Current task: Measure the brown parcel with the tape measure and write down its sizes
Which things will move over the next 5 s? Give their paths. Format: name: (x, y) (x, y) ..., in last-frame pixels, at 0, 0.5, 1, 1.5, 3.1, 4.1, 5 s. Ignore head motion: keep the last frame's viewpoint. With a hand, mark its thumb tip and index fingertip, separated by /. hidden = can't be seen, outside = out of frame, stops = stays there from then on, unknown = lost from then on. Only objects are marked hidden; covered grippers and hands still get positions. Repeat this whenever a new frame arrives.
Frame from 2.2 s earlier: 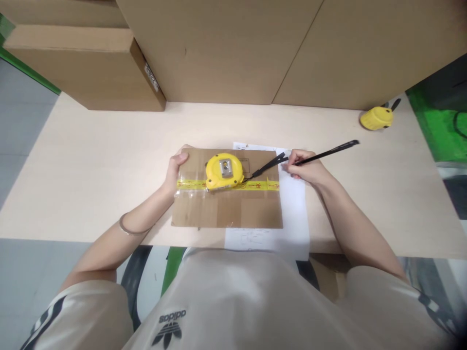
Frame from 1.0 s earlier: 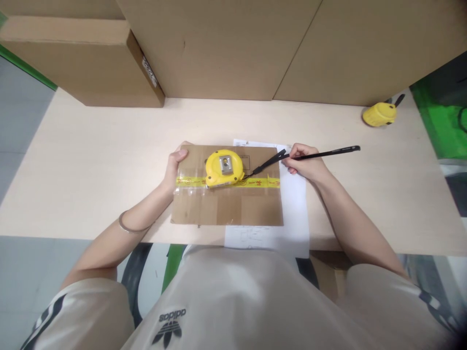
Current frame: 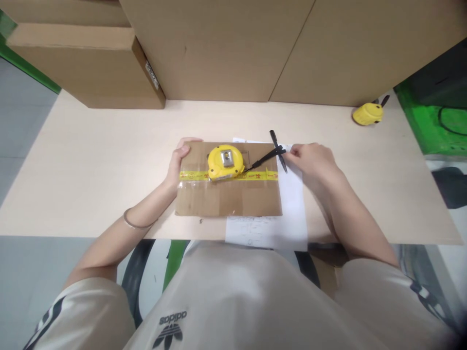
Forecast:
yellow tape measure with black strap: (225, 161) (226, 162) (199, 154) (196, 164) (308, 161) (286, 191) (258, 120)
left hand: (187, 143)/(196, 144) (165, 147)/(194, 160) (156, 147)/(191, 159) (183, 163)/(197, 155) (187, 169)/(196, 160) (226, 226)/(242, 195) (247, 246)/(263, 217)
right hand: (280, 151)/(294, 160) (223, 172)/(219, 154) (182, 168)/(188, 143) (188, 179)/(192, 161) (288, 177)/(294, 159) (284, 200)/(266, 191) (245, 135)/(248, 140)

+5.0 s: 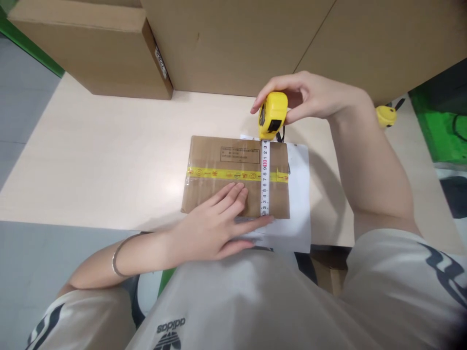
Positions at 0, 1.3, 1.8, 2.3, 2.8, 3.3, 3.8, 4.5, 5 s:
small brown parcel with yellow tape: (237, 177) (237, 177) (237, 175) (253, 162) (251, 174) (254, 170) stops
yellow tape measure with black strap: (274, 115) (285, 192) (313, 154) (403, 131) (203, 119) (270, 138) (371, 153) (304, 141) (218, 116)
left hand: (253, 245)/(271, 216) (241, 298)/(259, 230) (176, 143)/(211, 151) (199, 193)/(193, 132) (200, 209)/(161, 128) (202, 209)/(192, 145) (202, 209)/(193, 147) (203, 206)/(193, 147) (203, 203)/(184, 133)
right hand: (259, 130)/(260, 136) (284, 201)/(278, 185) (313, 142)/(306, 153) (409, 114)/(379, 133) (189, 142)/(202, 123) (252, 162)/(260, 144) (352, 173)/(359, 154) (294, 162)/(299, 145) (213, 147)/(203, 110)

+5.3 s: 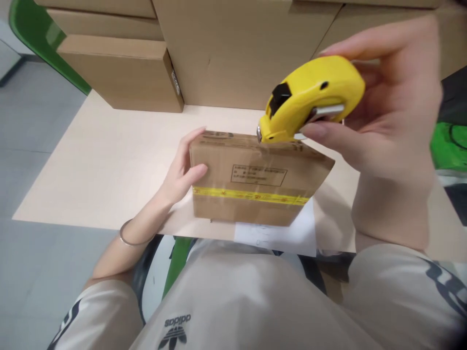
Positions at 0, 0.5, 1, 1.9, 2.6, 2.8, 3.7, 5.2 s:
small brown parcel with yellow tape: (255, 181) (249, 181) (245, 181) stops
yellow tape measure with black strap: (315, 97) (251, 172) (247, 170) stops
black pen: (283, 145) (283, 145) (283, 145) (329, 148) (323, 155) stops
right hand: (298, 134)/(320, 57) (247, 176)/(241, 161) (297, 131)/(300, 139) (287, 154)/(300, 155) (282, 155)/(291, 157) (282, 154)/(290, 159) (288, 149)/(293, 166) (285, 152)/(292, 165)

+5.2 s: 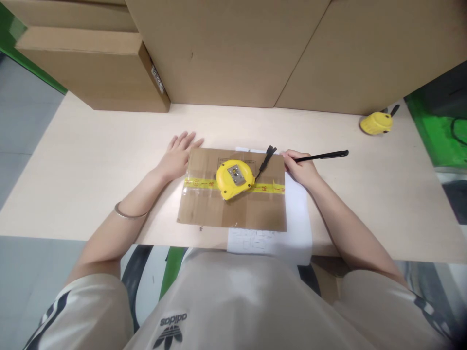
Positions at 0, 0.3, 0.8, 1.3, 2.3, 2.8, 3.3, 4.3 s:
yellow tape measure with black strap: (235, 179) (235, 179) (235, 179) (235, 179) (238, 176) (189, 173) (277, 175) (314, 181)
black pen: (318, 157) (318, 156) (318, 156) (289, 155) hidden hidden (270, 151) (270, 151)
left hand: (200, 158)/(201, 140) (200, 158)/(202, 140) (200, 159)/(202, 140) (195, 150)/(198, 137) (184, 162)/(203, 159) (169, 154)/(200, 153) (192, 170)/(202, 158) (191, 171)/(200, 159)
right hand: (278, 154)/(286, 167) (277, 155)/(286, 168) (276, 155)/(283, 167) (274, 170)/(289, 182) (225, 197)/(223, 161) (182, 183)/(178, 170) (260, 187)/(252, 173) (294, 190)/(291, 179)

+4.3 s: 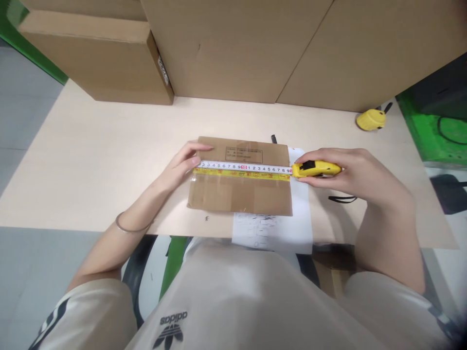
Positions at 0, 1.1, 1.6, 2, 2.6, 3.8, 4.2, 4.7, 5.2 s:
yellow tape measure with black strap: (317, 169) (254, 174) (276, 201) (280, 133) (281, 186) (276, 124) (280, 169) (327, 159) (345, 161)
left hand: (199, 160)/(207, 149) (184, 166)/(202, 146) (249, 231)/(248, 212) (247, 225)/(266, 212) (251, 233)/(263, 218) (254, 234)/(269, 214) (245, 220)/(269, 217) (193, 182)/(194, 158) (195, 151)/(200, 121)
right hand: (300, 177)/(296, 167) (260, 186)/(242, 174) (281, 206)/(268, 202) (283, 143)/(272, 135) (281, 187)/(272, 191) (278, 132)/(266, 123) (291, 173)/(273, 169) (321, 156)/(316, 160) (352, 146)/(331, 162)

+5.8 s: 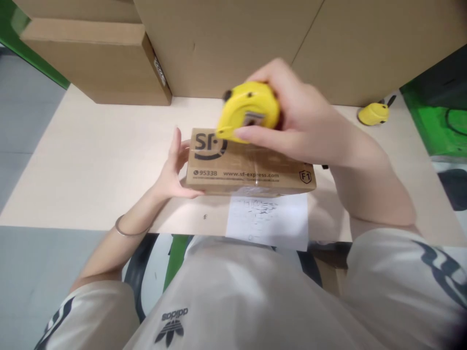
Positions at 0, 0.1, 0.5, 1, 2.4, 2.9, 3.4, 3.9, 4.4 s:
small brown parcel with yellow tape: (250, 162) (251, 163) (253, 162) (251, 162) (229, 170) stops
yellow tape measure with black strap: (250, 111) (202, 125) (263, 130) (347, 133) (228, 157) stops
black pen: (325, 166) (325, 166) (325, 166) (325, 166) (325, 166) (283, 142) (317, 156) (313, 158) (316, 155)
left hand: (202, 201)/(177, 130) (204, 199)/(171, 129) (199, 201)/(194, 144) (200, 203)/(192, 147) (191, 145)/(196, 142) (193, 144)/(194, 142) (191, 145)/(193, 142) stops
right hand: (237, 134)/(244, 104) (198, 145)/(198, 121) (252, 152)/(256, 125) (330, 155)/(335, 128) (268, 118)/(268, 123) (281, 155)/(286, 164) (274, 168)/(285, 166) (272, 171)/(283, 169) (277, 170)/(288, 167)

